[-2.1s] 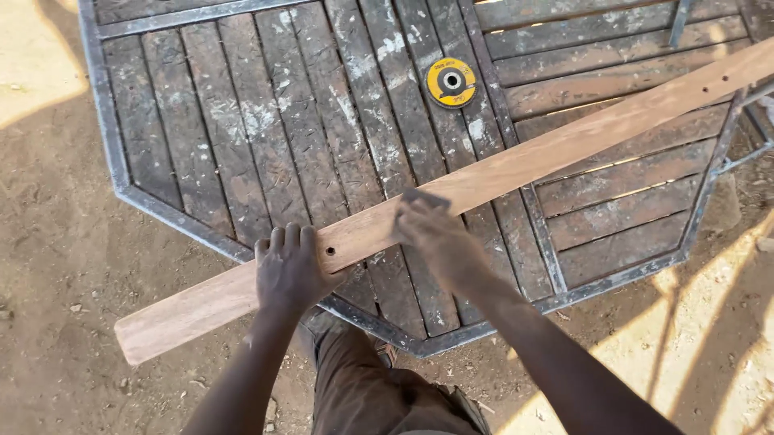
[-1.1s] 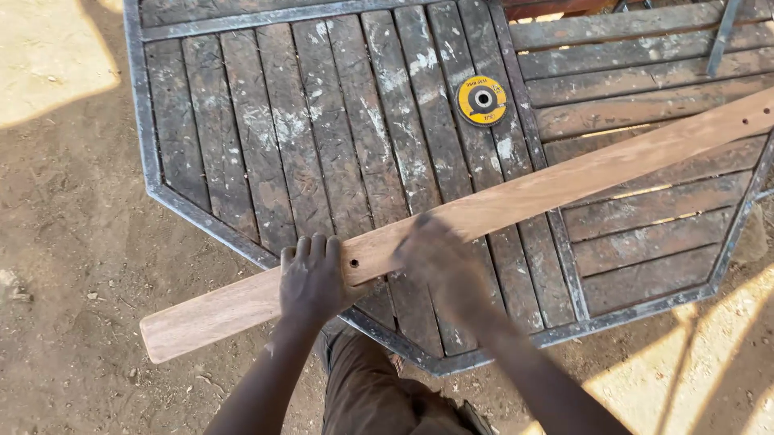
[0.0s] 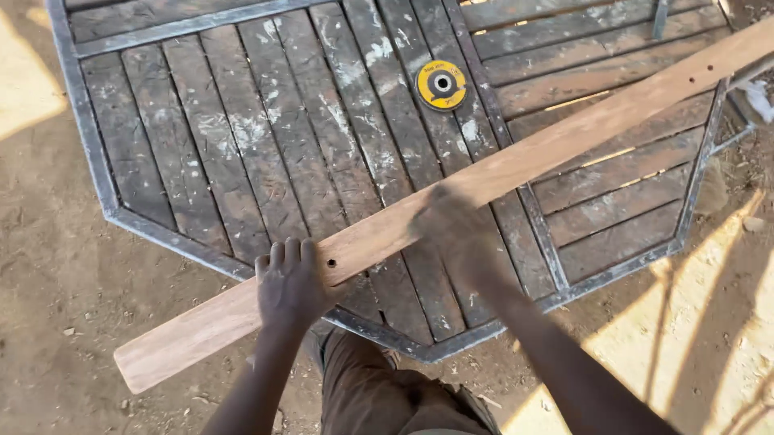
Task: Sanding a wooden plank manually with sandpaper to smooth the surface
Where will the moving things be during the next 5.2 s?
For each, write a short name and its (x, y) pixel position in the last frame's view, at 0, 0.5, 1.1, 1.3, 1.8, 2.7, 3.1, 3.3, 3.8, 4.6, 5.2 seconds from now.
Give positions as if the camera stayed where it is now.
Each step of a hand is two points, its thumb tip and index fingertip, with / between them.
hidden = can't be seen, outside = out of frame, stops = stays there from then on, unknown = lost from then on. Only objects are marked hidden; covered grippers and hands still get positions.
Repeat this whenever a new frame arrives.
dark gray sandpaper piece: (438, 210) (404, 238) (439, 249) (439, 249) (440, 259) (468, 203) (383, 265) (483, 212) (434, 231) (466, 210) (432, 237)
right hand: (438, 230)/(441, 202) (400, 262)/(401, 240) (431, 251)/(440, 209) (443, 244)/(451, 215) (461, 241)/(466, 230) (458, 227)/(457, 192) (391, 282)/(380, 253) (459, 235)/(455, 215) (425, 257)/(422, 233) (461, 237)/(458, 216) (415, 253)/(417, 233)

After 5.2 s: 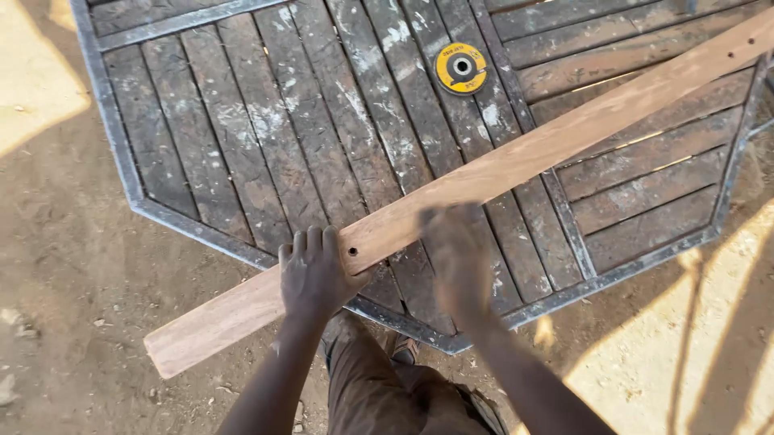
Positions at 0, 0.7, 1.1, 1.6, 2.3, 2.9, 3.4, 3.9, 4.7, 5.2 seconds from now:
long light wooden plank with drilled holes: (505, 167) (504, 164) (501, 164) (513, 155) (494, 167) (487, 170) (494, 170) (500, 169) (447, 195) (400, 219)
dark gray sandpaper piece: (449, 221) (441, 193) (395, 215) (491, 160) (379, 242) (392, 231) (340, 276) (480, 185) (219, 322) (224, 320)
left hand: (366, 276)/(331, 237) (368, 274)/(332, 236) (368, 274)/(332, 234) (373, 272)/(332, 239) (361, 271)/(331, 239) (357, 275)/(322, 242) (204, 315)/(165, 316) (214, 316)/(162, 308) (201, 374)/(177, 317) (185, 387)/(158, 325)
right hand: (431, 238)/(433, 218) (427, 217)/(417, 197) (385, 232)/(382, 211) (473, 174)/(474, 160) (379, 272)/(375, 245) (393, 265)/(387, 238) (347, 305)/(340, 285) (457, 205)/(457, 193) (211, 351)/(204, 332) (215, 340)/(210, 320)

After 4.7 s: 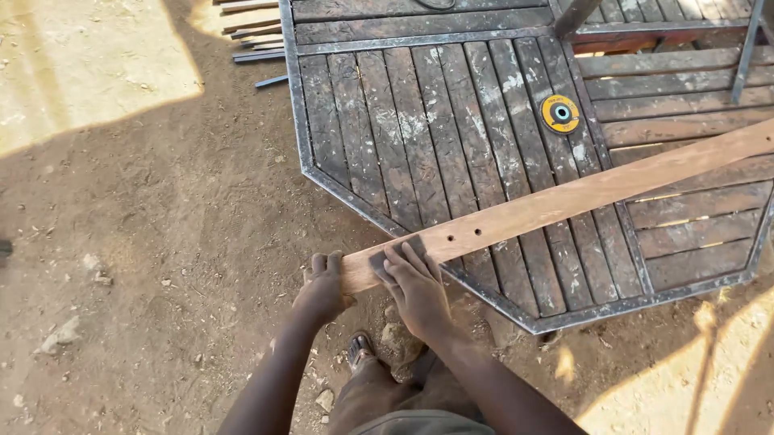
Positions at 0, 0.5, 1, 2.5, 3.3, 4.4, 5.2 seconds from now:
long light wooden plank with drilled holes: (583, 195) (562, 200) (579, 195) (575, 185) (575, 187) (577, 186) (585, 194)
dark gray sandpaper piece: (398, 257) (390, 261) (382, 272) (405, 263) (395, 271) (415, 257) (453, 256)
left hand: (349, 305)/(337, 257) (349, 308)/(335, 257) (353, 288)/(321, 258) (377, 311)/(360, 268) stops
right hand: (391, 277)/(385, 263) (382, 274)/(380, 259) (381, 275)/(381, 268) (403, 278)/(404, 258) (396, 290)/(389, 273) (404, 283)/(393, 267) (434, 275)/(430, 259)

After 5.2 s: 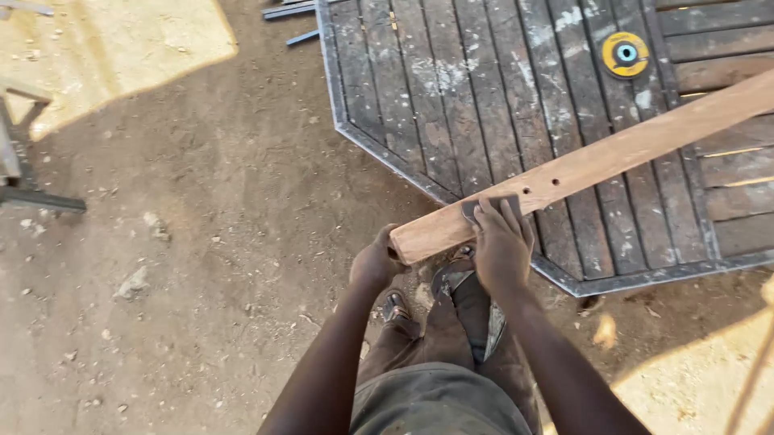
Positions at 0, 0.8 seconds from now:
dark gray sandpaper piece: (491, 213) (468, 226)
right hand: (470, 232)/(466, 215) (452, 246)/(455, 227)

